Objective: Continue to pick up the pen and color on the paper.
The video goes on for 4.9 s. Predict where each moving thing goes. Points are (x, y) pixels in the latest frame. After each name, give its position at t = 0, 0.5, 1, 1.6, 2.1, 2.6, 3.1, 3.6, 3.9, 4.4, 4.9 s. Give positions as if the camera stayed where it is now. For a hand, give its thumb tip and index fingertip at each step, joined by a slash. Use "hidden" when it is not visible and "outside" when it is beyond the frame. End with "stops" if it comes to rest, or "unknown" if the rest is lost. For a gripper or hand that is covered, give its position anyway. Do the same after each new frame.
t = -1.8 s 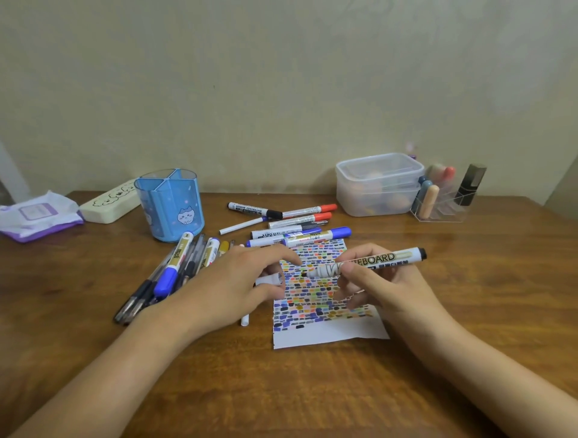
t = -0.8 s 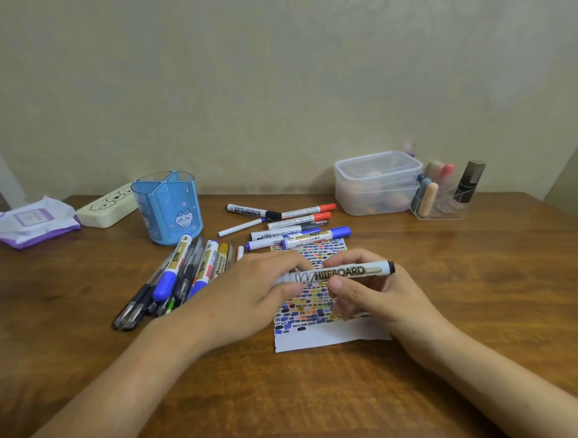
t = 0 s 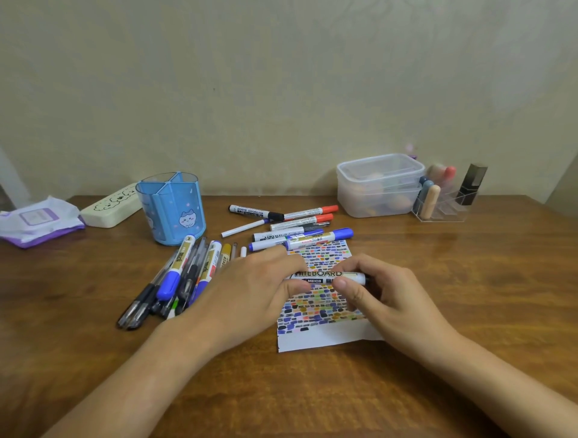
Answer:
white whiteboard marker with black end: (320, 276) (320, 280) (283, 257) (199, 252) (199, 266) stops
blue marker with gold label: (316, 239) (316, 239) (316, 239) (316, 239) (316, 239) (316, 239) (315, 249) (346, 251) (343, 275) (346, 279) (345, 286)
wide blue marker cap: (343, 234) (343, 234) (343, 234) (343, 234) (343, 234) (343, 234) (330, 251) (312, 274) (297, 288) (305, 287) (295, 294)
left hand: (312, 280)/(310, 272) (311, 279)/(307, 279) (284, 269)/(288, 255) (211, 248)/(212, 241) (280, 277)/(284, 254) (286, 288)/(298, 264) (286, 292)/(296, 270) (282, 275)/(300, 256) (322, 293)/(325, 267) (332, 288)/(332, 278) (331, 291)/(325, 292)
right hand: (335, 280)/(333, 282) (343, 274)/(337, 293) (336, 278)/(332, 252) (341, 278)/(330, 276) (353, 272)/(344, 249) (337, 244)/(322, 219) (330, 247)/(320, 235) (332, 264)/(334, 254) (332, 271)/(329, 276) (335, 260)/(327, 292) (336, 273)/(326, 300)

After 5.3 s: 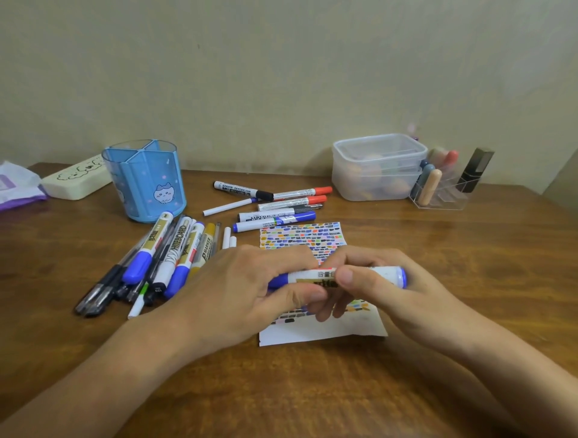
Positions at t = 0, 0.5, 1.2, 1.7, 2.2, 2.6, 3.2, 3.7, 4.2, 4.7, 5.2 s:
blue marker with gold label: (341, 278) (344, 272) (360, 270) (351, 278) (349, 279) (350, 279) (353, 277) (349, 278) (353, 276) (350, 277) (362, 260)
left hand: (328, 284)/(323, 281) (329, 283)/(329, 259) (288, 334)/(298, 277) (286, 341)/(298, 282) (287, 337)/(298, 279) (285, 336)/(295, 279) (285, 338)/(296, 282) (284, 336)/(294, 281) (284, 336)/(296, 282) (286, 336)/(297, 278) (287, 336)/(299, 273)
right hand: (334, 261)/(319, 290) (343, 261)/(320, 277) (315, 285)/(325, 282) (307, 294)/(320, 298) (308, 299)/(318, 300) (308, 298)/(318, 300) (310, 294)/(320, 298) (307, 297)/(317, 299) (312, 294)/(322, 298) (309, 293)/(319, 298) (320, 272)/(332, 273)

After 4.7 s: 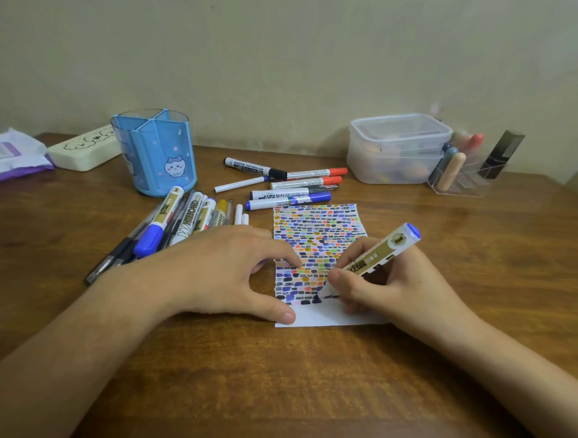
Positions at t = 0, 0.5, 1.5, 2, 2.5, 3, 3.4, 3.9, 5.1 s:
blue marker with gold label: (372, 258) (387, 241) (365, 236) (356, 237) (343, 241) (333, 249) (335, 250) (335, 245) (233, 236)
wide blue marker cap: hidden hidden (272, 238) (282, 241) (277, 243) (283, 251) (288, 249) hidden (228, 271)
left hand: (304, 316)/(314, 258) (305, 316)/(316, 252) (288, 247)/(292, 238) (297, 248)/(307, 236) (305, 250)/(322, 228) (332, 268)/(329, 236) (333, 247)/(324, 238) (327, 245)/(315, 244) (255, 218)/(256, 209)
right hand: (328, 273)/(338, 279) (343, 251)/(353, 254) (355, 230)/(355, 231) (360, 238)/(355, 236) (350, 252)/(344, 236) (343, 262)/(335, 248) (343, 256)/(337, 255) (344, 243)/(340, 256) (349, 243)/(335, 249)

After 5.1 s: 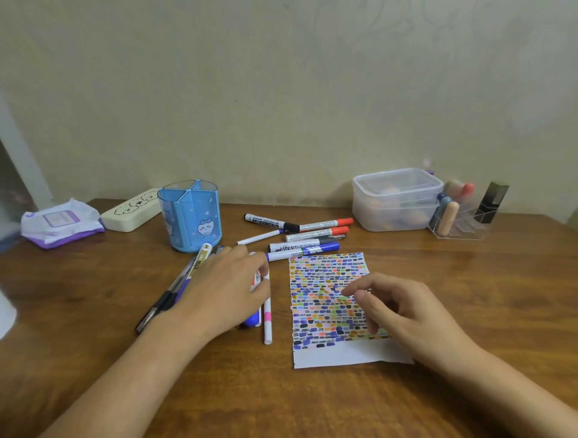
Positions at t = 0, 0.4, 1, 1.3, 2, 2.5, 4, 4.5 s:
blue marker with gold label: (256, 287) (262, 292) (259, 267) stops
wide blue marker cap: (252, 319) (259, 322) (263, 304) hidden hidden hidden hidden hidden
slim blue and white marker with green band: (303, 251) (303, 251) (303, 251) (303, 251) (307, 250) (383, 274) (376, 312) (375, 313)
slim blue marker cap: (330, 247) (330, 247) (330, 247) (330, 247) (338, 275) (344, 300) (319, 314) (311, 315)
left hand: (274, 270)/(275, 262) (283, 279)/(288, 265) (287, 292)/(288, 282) (289, 288)/(297, 284) (308, 306)/(317, 284) (326, 339)/(326, 284) (360, 314)/(363, 311) (361, 314)/(361, 320)
right hand: (356, 292)/(344, 297) (355, 298)/(347, 298) (356, 294)/(345, 277) (328, 263)/(313, 240) (321, 249)/(319, 240) (369, 284)/(367, 283) (364, 299)/(363, 330) (364, 300)/(362, 329)

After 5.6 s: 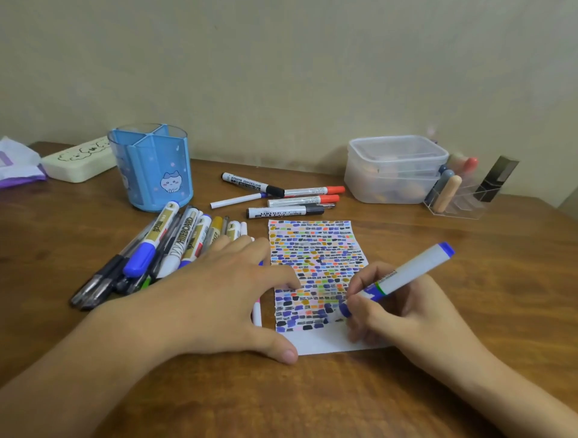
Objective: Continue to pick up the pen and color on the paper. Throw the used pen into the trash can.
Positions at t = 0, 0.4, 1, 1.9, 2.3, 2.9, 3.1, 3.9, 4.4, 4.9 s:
slim blue and white marker with green band: (395, 281) (394, 285) (391, 285) (389, 287) (390, 283) (388, 287) (389, 286) (391, 277) (417, 243) hidden
left hand: (307, 356)/(313, 277) (308, 347)/(315, 276) (308, 347)/(314, 276) (307, 348)/(314, 278) (307, 348)/(314, 278) (307, 348)/(313, 277) (307, 347)/(314, 277) (303, 346)/(309, 281) (245, 233)/(280, 223) unknown
right hand: (343, 296)/(349, 297) (343, 313)/(349, 305) (344, 316)/(349, 314) (344, 317)/(350, 313) (347, 317)/(351, 312) (343, 317)/(346, 310) (342, 314)/(348, 311) (344, 301)/(351, 296) (373, 251)/(373, 247) unknown

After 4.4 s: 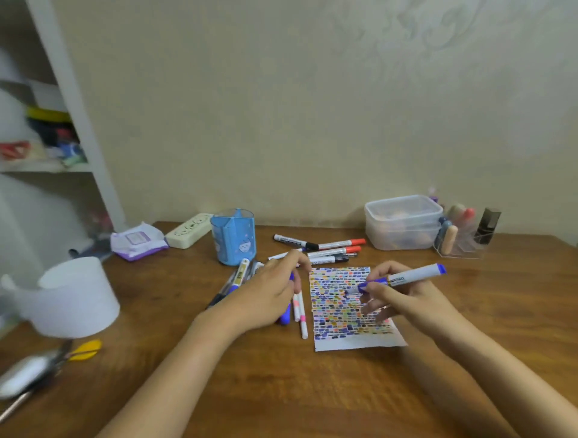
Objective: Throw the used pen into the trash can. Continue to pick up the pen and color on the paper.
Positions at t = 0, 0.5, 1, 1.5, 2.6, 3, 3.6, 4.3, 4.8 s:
slim blue and white marker with green band: (399, 279) (265, 337) outside (103, 434) outside outside outside hidden hidden
slim blue marker cap: hidden (144, 411) outside outside outside outside hidden hidden hidden
left hand: (294, 277)/(313, 270) (173, 406)/(178, 322) outside outside outside outside outside (133, 350)/(139, 347) (318, 258)/(315, 244)
right hand: (367, 284)/(368, 282) (209, 357)/(216, 366) outside outside outside outside outside (219, 322)/(216, 332) (370, 301)/(364, 294)

